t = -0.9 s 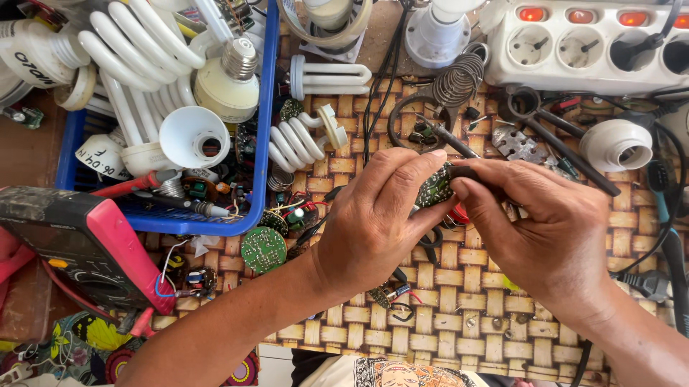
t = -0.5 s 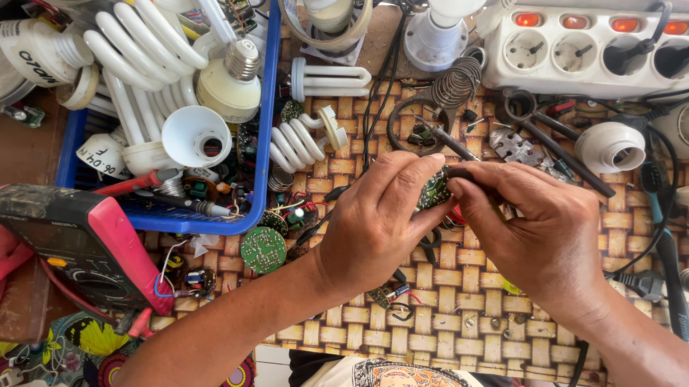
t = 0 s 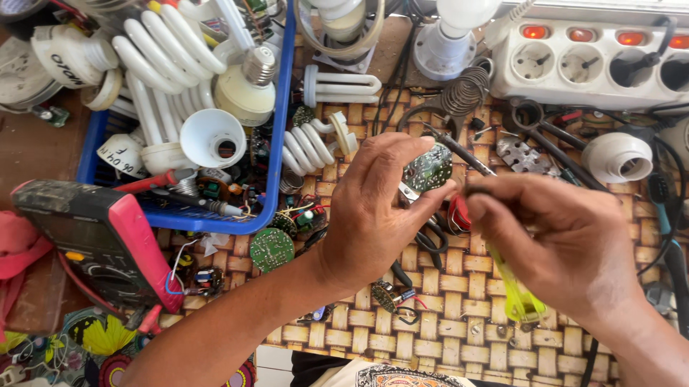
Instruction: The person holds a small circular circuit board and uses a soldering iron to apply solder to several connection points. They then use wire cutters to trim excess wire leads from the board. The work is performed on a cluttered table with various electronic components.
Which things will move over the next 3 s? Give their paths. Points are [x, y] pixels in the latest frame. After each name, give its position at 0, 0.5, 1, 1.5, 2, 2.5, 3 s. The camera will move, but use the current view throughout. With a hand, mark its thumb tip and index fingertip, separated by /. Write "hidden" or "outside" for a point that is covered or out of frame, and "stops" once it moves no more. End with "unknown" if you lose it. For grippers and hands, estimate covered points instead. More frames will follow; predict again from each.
small round green circuit board: [427, 169] [431, 166] [458, 195] [469, 190] [467, 185] [466, 184] [468, 179]
small dark flat strip: [480, 192] [403, 264] [407, 270] stops
left hand: [454, 181]/[426, 141] [458, 192]/[422, 143] [477, 237]/[451, 163] [479, 228]/[448, 166] [477, 214]/[453, 159] [469, 213]/[454, 157] [469, 213]/[446, 157]
right hand: [470, 212]/[463, 188] [425, 266]/[425, 247] [474, 207]/[475, 173] [489, 204]/[493, 175] [490, 196]/[491, 179] [488, 195]/[488, 181] [491, 192]/[496, 176]

